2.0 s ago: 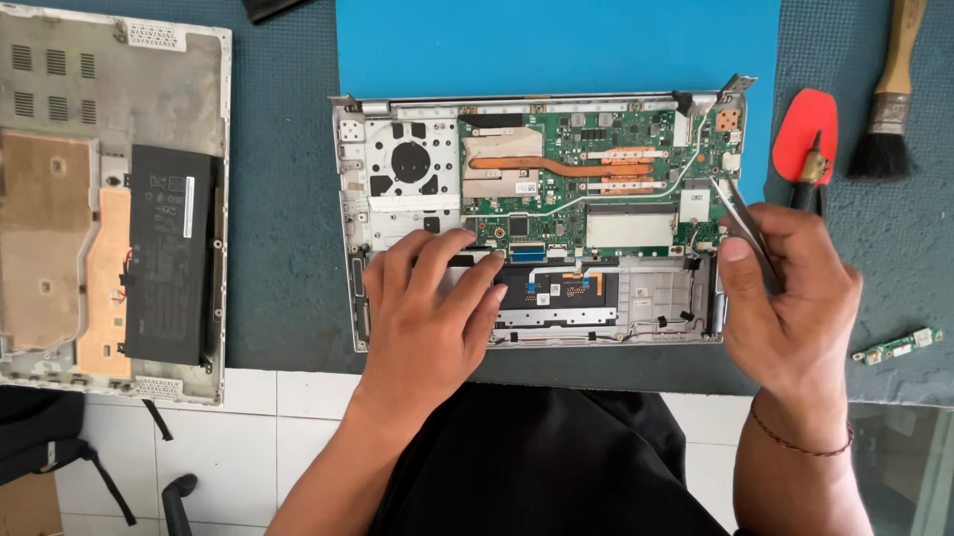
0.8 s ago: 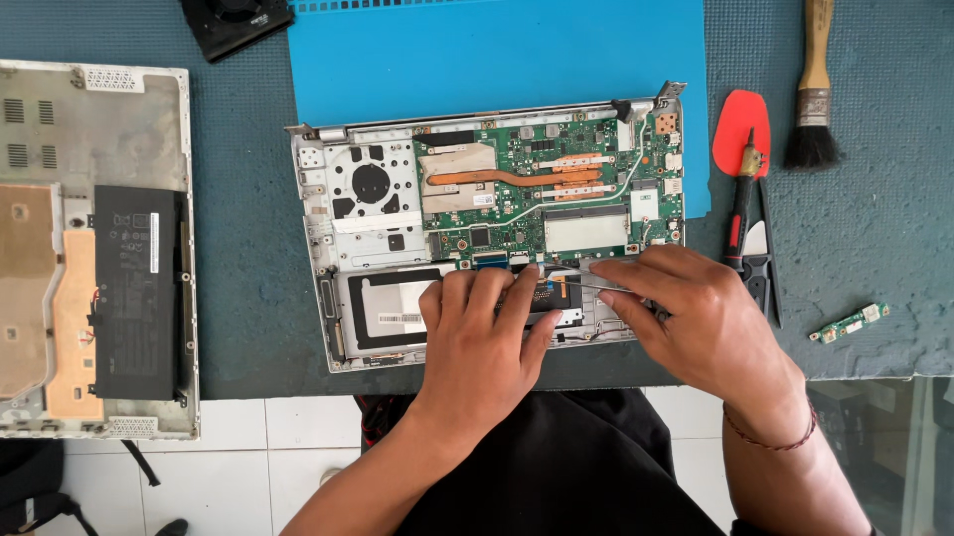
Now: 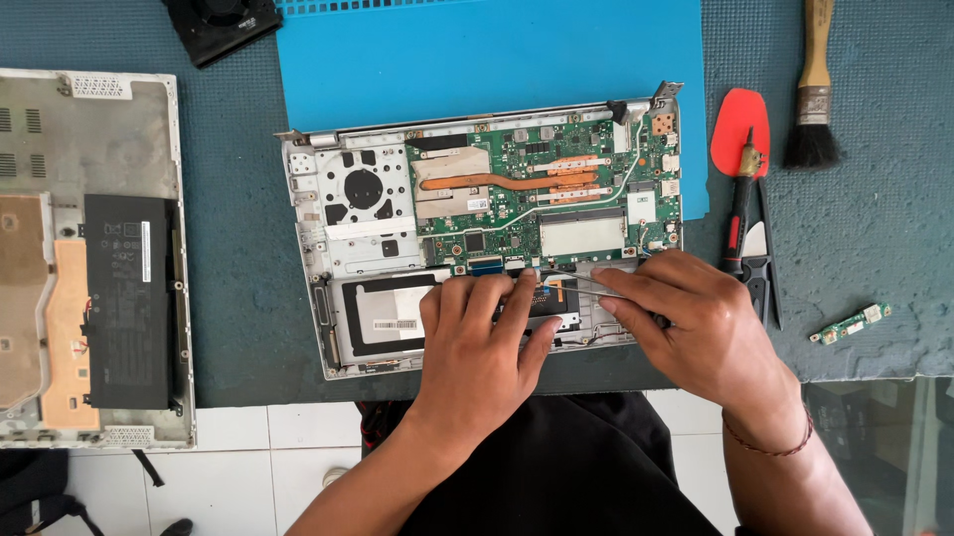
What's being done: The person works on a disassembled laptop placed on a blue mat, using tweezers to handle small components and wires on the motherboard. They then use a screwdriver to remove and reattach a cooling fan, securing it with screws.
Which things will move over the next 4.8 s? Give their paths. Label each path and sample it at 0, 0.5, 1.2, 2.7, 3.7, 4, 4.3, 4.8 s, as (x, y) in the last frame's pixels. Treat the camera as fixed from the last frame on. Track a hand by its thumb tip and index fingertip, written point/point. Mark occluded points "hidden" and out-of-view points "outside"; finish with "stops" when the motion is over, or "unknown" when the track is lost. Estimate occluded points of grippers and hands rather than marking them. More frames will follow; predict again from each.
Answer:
metal tweezers: (599, 289) (600, 288) (597, 291) (651, 286) (706, 137) (697, 139) (705, 141) (708, 139)
left hand: (561, 321)/(531, 276) (558, 321)/(531, 276) (557, 320)/(532, 282) (535, 308)/(512, 275) (472, 233)/(446, 165) (481, 230)/(447, 167) (467, 230)/(438, 170) (499, 244)/(444, 183)
right hand: (609, 298)/(598, 275) (611, 299)/(602, 275) (611, 301)/(592, 281) (647, 308)/(649, 273) (673, 158)/(687, 164) (672, 160)/(692, 184) (666, 158)/(683, 170) (667, 161)/(714, 195)

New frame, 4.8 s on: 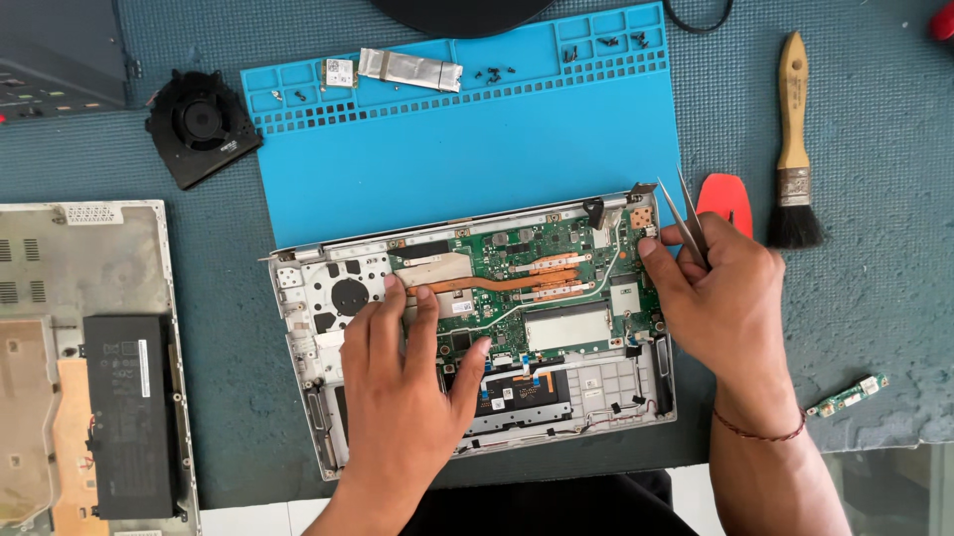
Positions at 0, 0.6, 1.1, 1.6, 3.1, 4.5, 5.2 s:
metal tweezers: (690, 226) (694, 222) (694, 219) (715, 286) (496, 325) (475, 355) (743, 264)
green motherboard with copper heat pipe: (529, 289) (527, 291) (514, 292) (497, 299) (485, 310) (489, 294) (538, 297)
left hand: (486, 346)/(427, 293) (486, 325)/(429, 273) (471, 346)/(416, 281) (395, 392)/(392, 356) (424, 377)/(400, 343) (438, 374)/(423, 335) (438, 360)/(412, 340)
right hand: (651, 245)/(699, 284) (653, 242)/(668, 248) (652, 240)/(663, 249) (642, 296)/(699, 331) (488, 377)/(498, 317) (478, 380)/(502, 337) (675, 279)/(730, 307)

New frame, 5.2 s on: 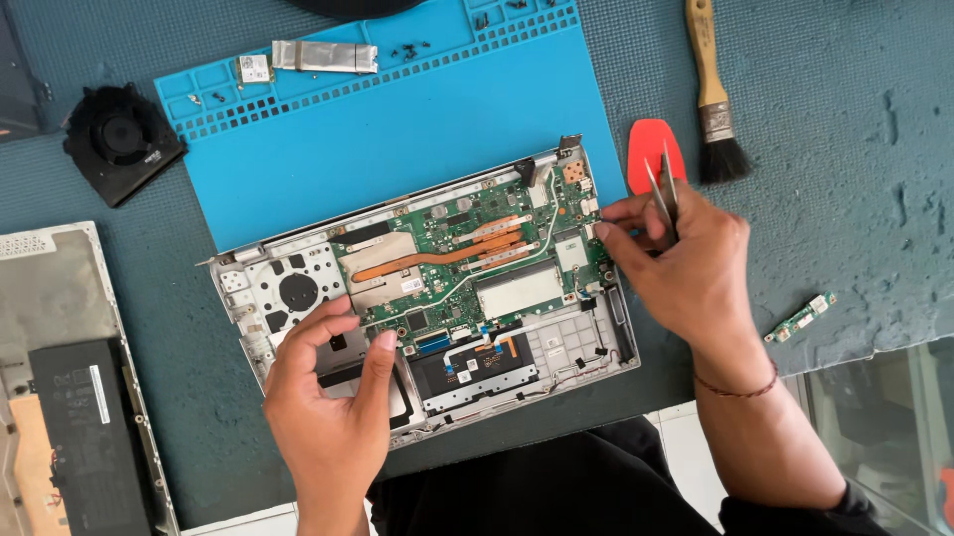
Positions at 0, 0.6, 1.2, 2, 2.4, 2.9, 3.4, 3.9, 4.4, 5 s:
metal tweezers: (665, 199) (661, 173) (662, 209) (655, 209) (647, 218) (647, 229) (636, 283) (645, 298) (642, 295) (627, 296)
left hand: (382, 336)/(355, 321) (388, 316)/(339, 274) (408, 314)/(342, 272) (410, 316)/(343, 271) (411, 315)/(344, 272) (416, 321)/(341, 272) (419, 322)/(343, 272) (418, 320)/(343, 271) (418, 321)/(341, 271) (429, 358)/(446, 336)
right hand: (608, 226)/(658, 243) (608, 222)/(660, 229) (633, 268)/(677, 265) (622, 269)/(672, 264) (623, 277)/(670, 271) (624, 273)/(667, 275) (616, 297)/(630, 296) (620, 289)/(622, 300) (619, 290)/(641, 317) (614, 296)/(650, 320)

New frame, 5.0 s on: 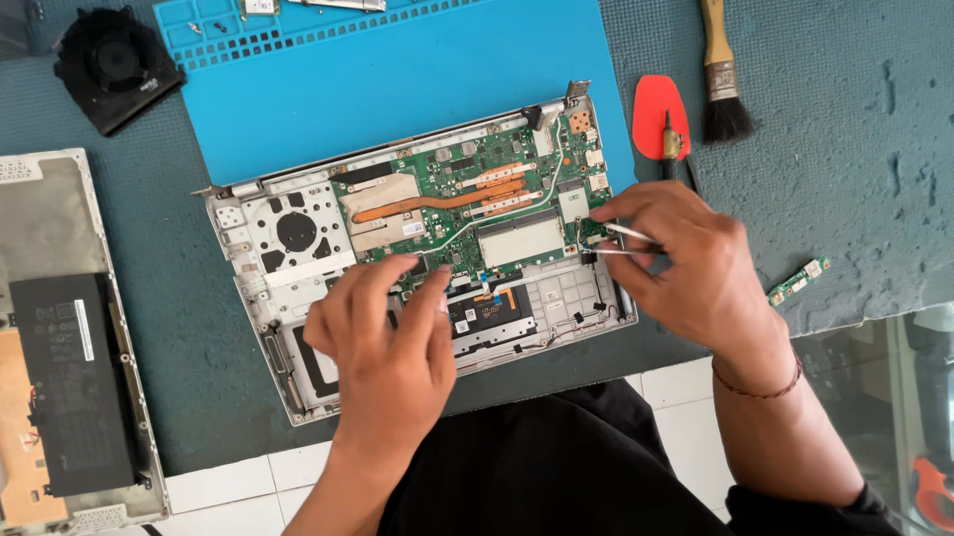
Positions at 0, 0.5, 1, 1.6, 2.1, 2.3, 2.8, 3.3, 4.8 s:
metal tweezers: (629, 243) (625, 272) (692, 252) (650, 211) (623, 234) (631, 238) (633, 235) (634, 227) (630, 148)
left hand: (429, 299)/(447, 275) (561, 313)/(543, 264) (572, 324)/(546, 263) (378, 330)/(340, 286) (393, 315)/(359, 291) (380, 306)/(356, 290) (373, 303)/(354, 290) (378, 284)/(352, 273) (364, 227)/(340, 207)
right hand: (615, 244)/(651, 265) (601, 241)/(625, 259) (634, 241)/(689, 280) (624, 231)/(670, 248) (604, 247)/(643, 259) (606, 243)/(653, 262) (602, 236)/(626, 241) (606, 234)/(649, 255) (578, 171)/(628, 183)

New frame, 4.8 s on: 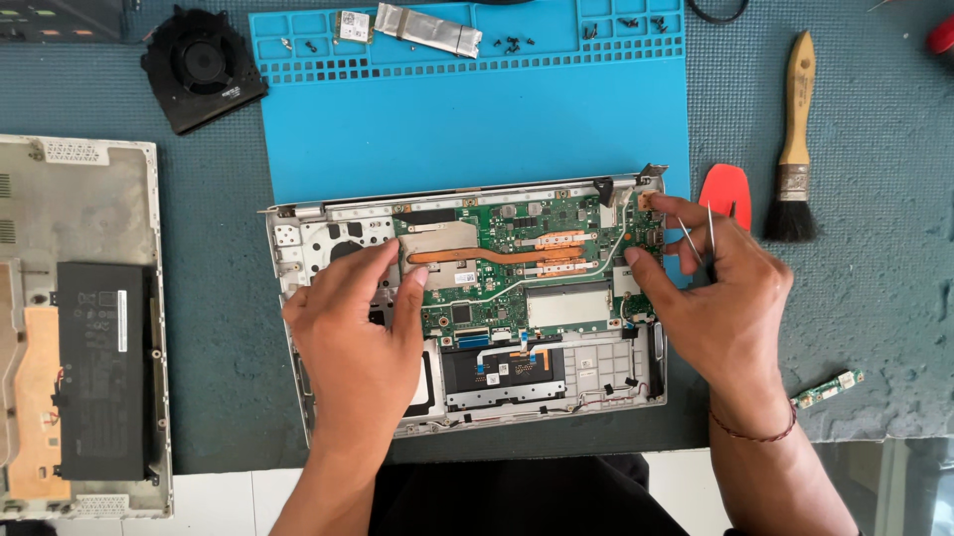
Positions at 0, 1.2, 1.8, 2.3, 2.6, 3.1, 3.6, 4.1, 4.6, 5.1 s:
metal tweezers: (701, 243) (697, 227) (687, 223) (683, 221) (678, 221) (673, 220) (671, 223) (673, 229) (669, 231) (700, 252)
left hand: (421, 272)/(400, 247) (421, 251)/(388, 221) (443, 266)/(389, 260) (441, 269)/(395, 264) (439, 274)/(393, 265) (431, 273)/(398, 267) (433, 290)/(397, 270) (425, 301)/(396, 260) (415, 298)/(404, 276) (415, 296)/(405, 269)
right hand: (640, 250)/(694, 279) (635, 238)/(678, 267) (628, 236)/(671, 266) (631, 218)/(666, 258) (632, 219)/(664, 260) (630, 220)/(661, 258) (634, 222)/(661, 264) (637, 223)/(664, 263) (638, 227)/(662, 262) (653, 236)/(693, 285)

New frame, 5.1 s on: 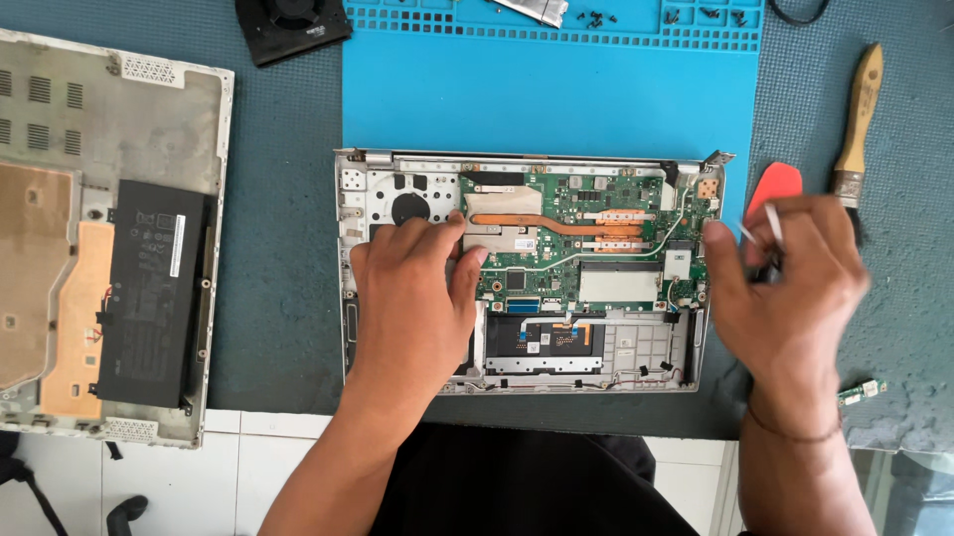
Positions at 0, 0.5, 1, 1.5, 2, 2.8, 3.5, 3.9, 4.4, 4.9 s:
metal tweezers: (765, 238) (647, 350) (635, 338) (637, 337) (635, 337) (635, 343) (632, 338) (648, 331) (778, 282) (613, 334)
left hand: (477, 253)/(468, 225) (476, 258)/(465, 222) (480, 257)/(467, 221) (482, 256)/(463, 216) (483, 254)/(466, 219) (485, 255)/(463, 220) (484, 260)/(469, 228) (484, 259)/(480, 217) (426, 245)/(456, 227) (484, 300)/(467, 279)
right hand: (717, 219)/(752, 270) (645, 379)/(659, 352) (637, 352)/(646, 339) (634, 347)/(640, 338) (632, 347)/(638, 340) (628, 354)/(635, 335) (634, 354)/(639, 338) (649, 348)/(656, 335) (760, 290)/(747, 264) (613, 324)/(593, 284)

